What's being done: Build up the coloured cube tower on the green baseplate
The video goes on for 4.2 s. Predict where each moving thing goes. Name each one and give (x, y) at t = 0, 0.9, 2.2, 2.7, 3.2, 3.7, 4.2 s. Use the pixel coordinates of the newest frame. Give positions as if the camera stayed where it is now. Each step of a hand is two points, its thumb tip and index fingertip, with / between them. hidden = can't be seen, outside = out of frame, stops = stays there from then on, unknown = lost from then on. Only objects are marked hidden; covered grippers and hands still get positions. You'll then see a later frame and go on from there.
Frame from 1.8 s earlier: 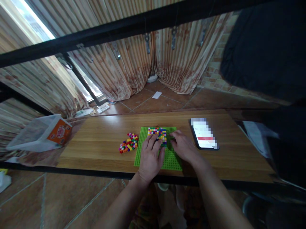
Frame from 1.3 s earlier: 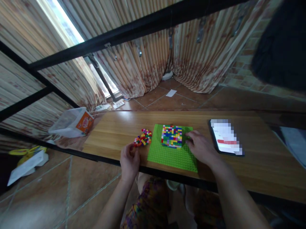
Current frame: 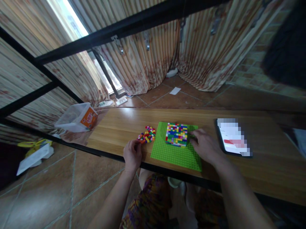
small toy cube: hidden (138, 141) (184, 134) stops
left hand: (139, 144)/(140, 144) (138, 142)/(140, 142) (183, 135)/(184, 136) (184, 135)/(184, 135) (183, 135)/(185, 136) (181, 131)/(184, 134) (183, 135)/(185, 135)

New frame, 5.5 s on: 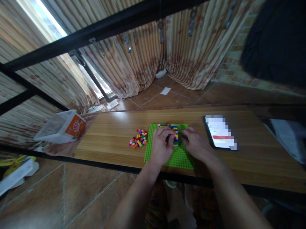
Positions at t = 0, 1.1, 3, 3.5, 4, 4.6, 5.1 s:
left hand: (173, 135)/(176, 136) (173, 135)/(177, 136) (116, 142)/(119, 141) unknown

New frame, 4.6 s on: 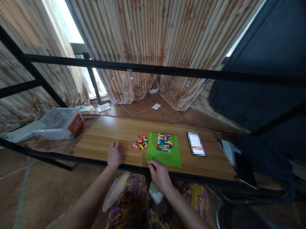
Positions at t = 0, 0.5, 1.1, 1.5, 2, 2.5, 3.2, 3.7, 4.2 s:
small yellow cube: hidden hidden (146, 150) (172, 151) (173, 145) (171, 145) hidden hidden hidden
right hand: (150, 165)/(145, 166) (142, 149)/(140, 148) (147, 150)/(145, 150) (174, 152)/(173, 152) (174, 145)/(174, 147) (171, 144)/(172, 146) (172, 140)/(172, 146) (172, 141)/(171, 145) (180, 148)/(178, 149)

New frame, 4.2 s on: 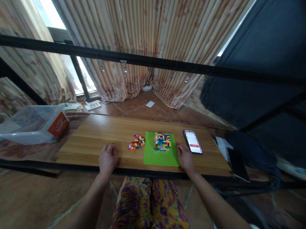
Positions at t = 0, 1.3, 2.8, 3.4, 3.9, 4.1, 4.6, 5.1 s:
small dark cube: hidden (141, 147) (167, 143) hidden hidden hidden hidden hidden
left hand: (114, 148)/(116, 148) (142, 149)/(143, 149) (166, 147)/(169, 145) (166, 150)/(170, 145) (164, 151)/(169, 144) (150, 151)/(153, 145) (135, 152)/(136, 148) (134, 150)/(135, 148)

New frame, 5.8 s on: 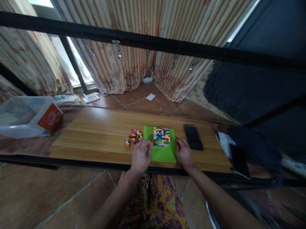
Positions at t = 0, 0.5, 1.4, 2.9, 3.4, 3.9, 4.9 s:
small orange cube: (151, 144) (164, 138) hidden hidden hidden hidden hidden
left hand: (150, 146)/(152, 145) (162, 141)/(166, 140) (163, 144)/(168, 140) unknown

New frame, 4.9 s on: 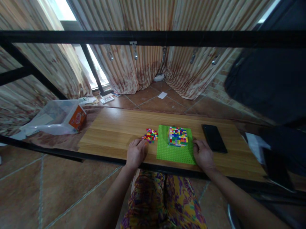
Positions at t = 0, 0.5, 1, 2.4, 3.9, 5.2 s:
left hand: (144, 145)/(147, 142) (143, 146)/(145, 137) (147, 141)/(148, 142) (148, 137)/(148, 136) (173, 141)/(176, 140) (177, 140)/(179, 139)

